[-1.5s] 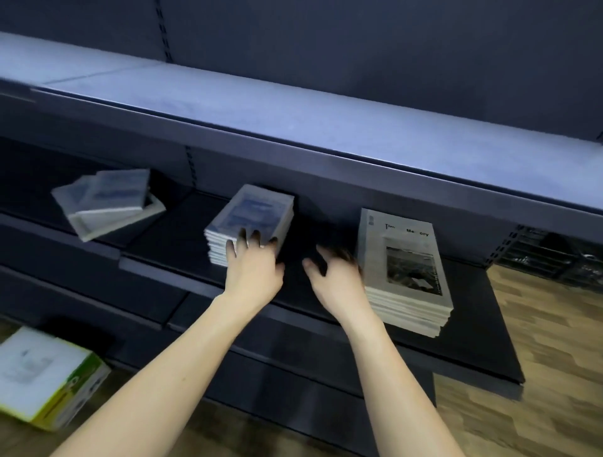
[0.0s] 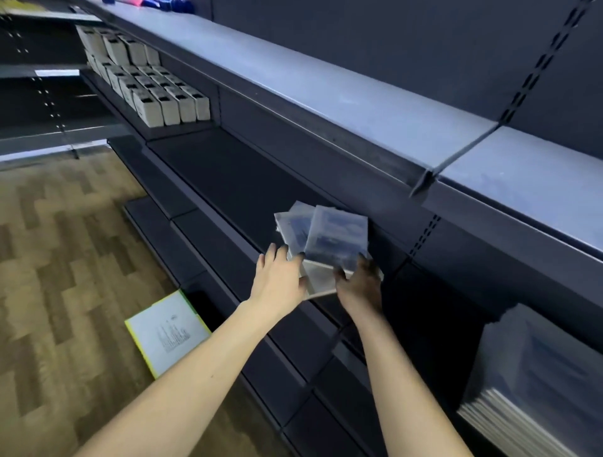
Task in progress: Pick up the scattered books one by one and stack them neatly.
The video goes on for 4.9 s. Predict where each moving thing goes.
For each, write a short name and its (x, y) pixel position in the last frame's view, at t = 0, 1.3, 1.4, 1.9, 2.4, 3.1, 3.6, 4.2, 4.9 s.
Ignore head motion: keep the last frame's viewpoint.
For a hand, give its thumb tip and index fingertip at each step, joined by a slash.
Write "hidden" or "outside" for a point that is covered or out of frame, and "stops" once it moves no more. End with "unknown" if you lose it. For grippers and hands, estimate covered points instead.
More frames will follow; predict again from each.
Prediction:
blue sky-print notebook: (336, 237) (375, 267) (364, 264) (333, 273) (326, 274) (408, 344) outside outside (592, 416)
blue sky-print notebook: (296, 231) (316, 245) (317, 248) (312, 252) hidden hidden hidden hidden hidden
left hand: (302, 276)/(302, 253) (309, 263)/(302, 225) (308, 265)/(301, 227) (309, 252)/(312, 246) (307, 266)/(315, 261) (378, 318)/(404, 310) outside outside (562, 424)/(573, 377)
right hand: (337, 267)/(359, 254) (375, 295)/(391, 295) (366, 291)/(378, 290) (334, 294)/(358, 306) (322, 289)/(335, 299) (416, 382)/(421, 390) outside outside outside

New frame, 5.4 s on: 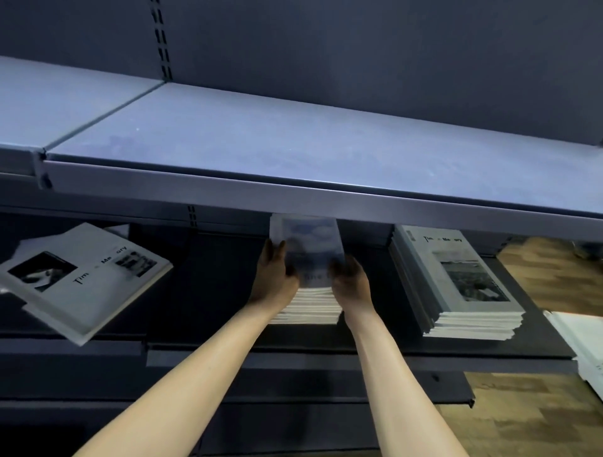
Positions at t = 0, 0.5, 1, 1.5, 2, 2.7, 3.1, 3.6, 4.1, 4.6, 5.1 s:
white Time & Memory book: (83, 278) (83, 278) (83, 278) (83, 278) (83, 278) (83, 278) (105, 267) (124, 280) (143, 289) (143, 323) (182, 335)
left hand: (294, 263)/(288, 235) (290, 264)/(283, 243) (237, 307)/(216, 284) (114, 382)/(81, 351) (4, 435)/outside outside outside (23, 308)/(32, 292) (10, 317)/(25, 292) outside/(24, 328) (37, 343)/(65, 313)
right hand: (330, 259)/(328, 261) (332, 261)/(346, 253) (268, 290)/(289, 256) (152, 358)/(179, 303) (41, 421)/(88, 354) outside (36, 328)/(62, 301) (96, 285)/(141, 244) (90, 305)/(167, 282) (101, 365)/(117, 355) (145, 401)/(138, 387)

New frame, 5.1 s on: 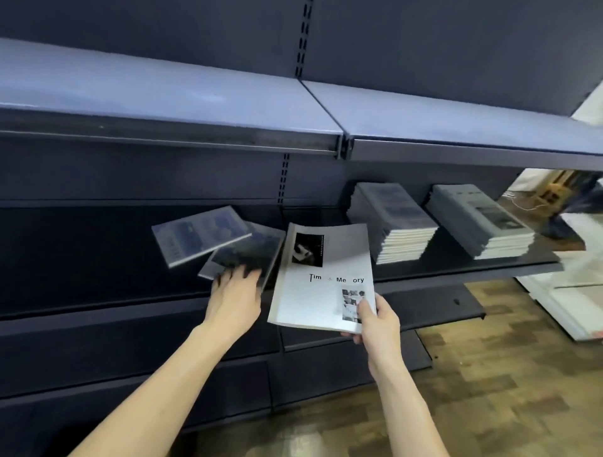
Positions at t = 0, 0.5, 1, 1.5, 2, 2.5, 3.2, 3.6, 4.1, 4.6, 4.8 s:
white Time & Memory book: (323, 277) (449, 296) (571, 332) (567, 314) (530, 256) (501, 229) (480, 213) stops
left hand: (255, 286)/(259, 265) (391, 291)/(389, 265) (495, 320)/(493, 292) (501, 305)/(496, 280) (486, 258)/(477, 240) (469, 239)/(458, 222) (481, 231)/(466, 218) (485, 238)/(468, 225) (472, 250)/(455, 237) (415, 288)/(392, 267) (389, 310)/(363, 288)
right hand: (361, 301)/(353, 295) (502, 337)/(488, 325) outside outside (574, 280)/(563, 274) (545, 238)/(534, 236) (512, 224)/(507, 217) (513, 220)/(511, 214) (497, 231)/(483, 218) (436, 276)/(418, 255) (407, 298)/(388, 273)

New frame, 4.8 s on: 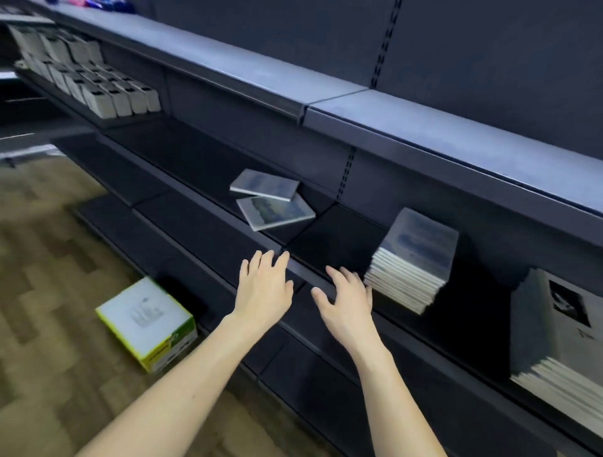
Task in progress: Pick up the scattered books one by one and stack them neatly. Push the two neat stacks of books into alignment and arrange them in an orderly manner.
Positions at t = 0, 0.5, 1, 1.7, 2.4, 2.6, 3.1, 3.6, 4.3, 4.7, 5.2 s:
blue Fine Day notebook: (265, 184) (265, 184) (265, 184) (272, 190) (284, 207) (286, 213) (283, 227) (281, 232) (321, 280) (349, 325) (392, 283)
left hand: (290, 275)/(284, 245) (238, 238)/(239, 220) (226, 197)/(228, 182) (220, 182)/(228, 174) (256, 183)/(262, 185) (263, 201)/(267, 198) (259, 212)/(271, 200) (262, 207)/(271, 203) (288, 240)/(307, 230) (306, 283)/(323, 280) (354, 256)/(366, 239)
right hand: (317, 285)/(328, 263) (257, 248)/(267, 233) (232, 205)/(240, 195) (230, 182)/(247, 185) (272, 205)/(271, 210) (265, 216)/(266, 218) (262, 218)/(269, 226) (264, 218)/(257, 234) (297, 291)/(283, 286) (328, 344)/(320, 339) (380, 290)/(403, 301)

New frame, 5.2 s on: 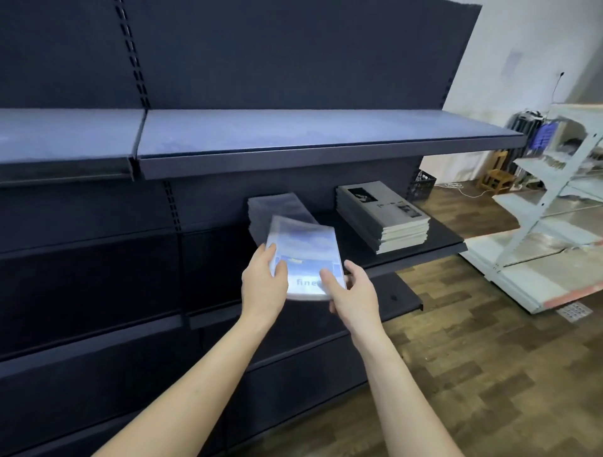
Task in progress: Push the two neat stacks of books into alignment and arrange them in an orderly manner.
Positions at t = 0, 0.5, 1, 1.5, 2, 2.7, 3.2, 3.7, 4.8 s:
blue Fine Day notebook: (304, 258) (300, 218) (294, 207) (291, 206) (282, 212) (284, 211) (277, 203) (281, 205) (286, 206)
stack of blue notebooks: (269, 219) (269, 219) (269, 219) (286, 231) (282, 234) (285, 229) (277, 219) (280, 220) (284, 220)
left hand: (280, 261)/(272, 242) (291, 226)/(281, 210) (294, 223)/(285, 205) (301, 225)/(265, 216) (295, 272)/(262, 247) (292, 267)/(276, 246) (282, 253)/(265, 243) (286, 244)/(266, 226) (283, 225)/(261, 207)
right hand: (326, 267)/(335, 261) (310, 233)/(326, 214) (303, 225)/(314, 205) (304, 229)/(320, 207) (299, 266)/(308, 239) (301, 267)/(303, 247) (293, 254)/(296, 239) (291, 255)/(300, 227) (293, 225)/(298, 215)

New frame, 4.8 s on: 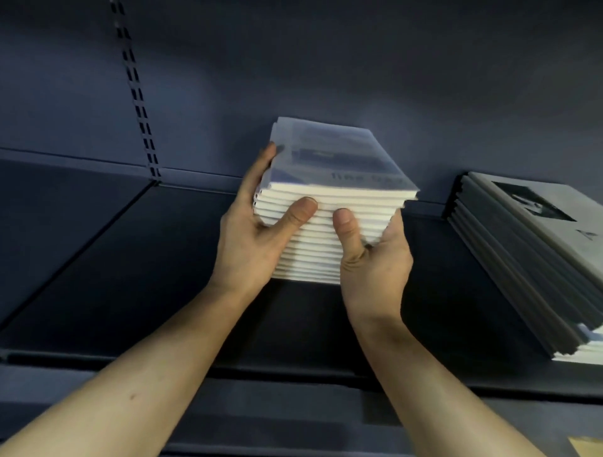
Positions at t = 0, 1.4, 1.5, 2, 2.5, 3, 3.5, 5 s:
blue Fine Day notebook: (334, 156) (325, 150) (327, 149) (326, 151) (328, 155) (304, 152) (308, 145) (299, 145)
stack of blue notebooks: (330, 201) (324, 198) (326, 198) (325, 197) (327, 200) (310, 199) (314, 197) (299, 190)
left hand: (313, 202)/(275, 146) (292, 186)/(270, 153) (310, 213)/(283, 180) (303, 279)/(279, 203) (296, 272)/(274, 207) (257, 273)/(244, 193) (282, 167)/(259, 137) (245, 265)/(257, 212)
right hand: (339, 209)/(361, 190) (339, 199)/(380, 176) (318, 226)/(375, 188) (310, 278)/(363, 212) (324, 279)/(359, 231) (312, 266)/(420, 209) (383, 175)/(379, 176) (256, 205)/(303, 156)

